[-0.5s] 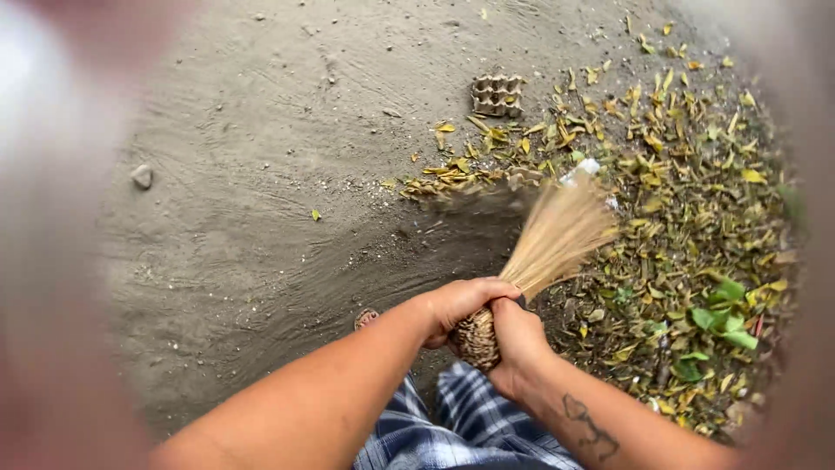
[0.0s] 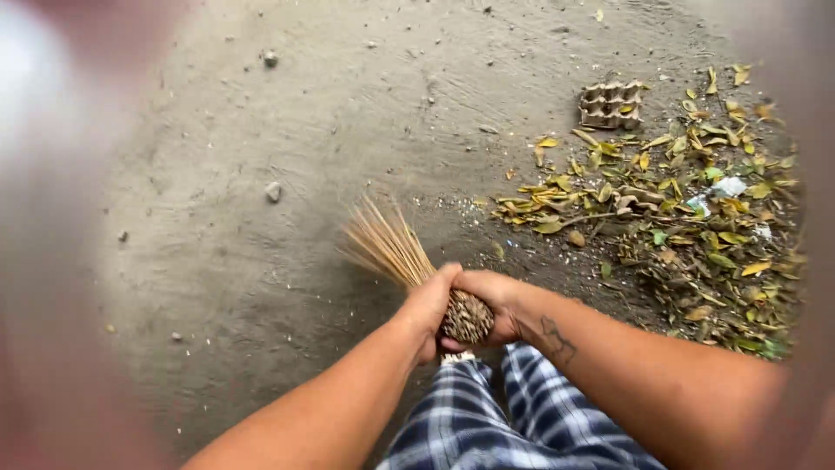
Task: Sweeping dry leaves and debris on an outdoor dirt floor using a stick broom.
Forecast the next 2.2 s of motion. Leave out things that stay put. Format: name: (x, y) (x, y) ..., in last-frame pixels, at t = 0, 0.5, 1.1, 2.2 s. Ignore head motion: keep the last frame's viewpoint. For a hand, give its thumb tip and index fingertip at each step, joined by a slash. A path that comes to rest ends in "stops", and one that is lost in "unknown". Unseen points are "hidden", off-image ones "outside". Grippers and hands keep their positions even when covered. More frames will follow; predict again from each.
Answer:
straw-colored stick broom: (417, 268) outside (616, 230) (537, 112)
pile of dry leaves and debris: (678, 215) outside (776, 231) (776, 231)
left hand: (466, 269)/(474, 288) (831, 237)/(813, 262) (686, 242)/(699, 266) (564, 126)/(561, 149)
right hand: (446, 282)/(429, 303) (779, 242)/(749, 241) (658, 251)/(636, 263) (539, 138)/(515, 142)

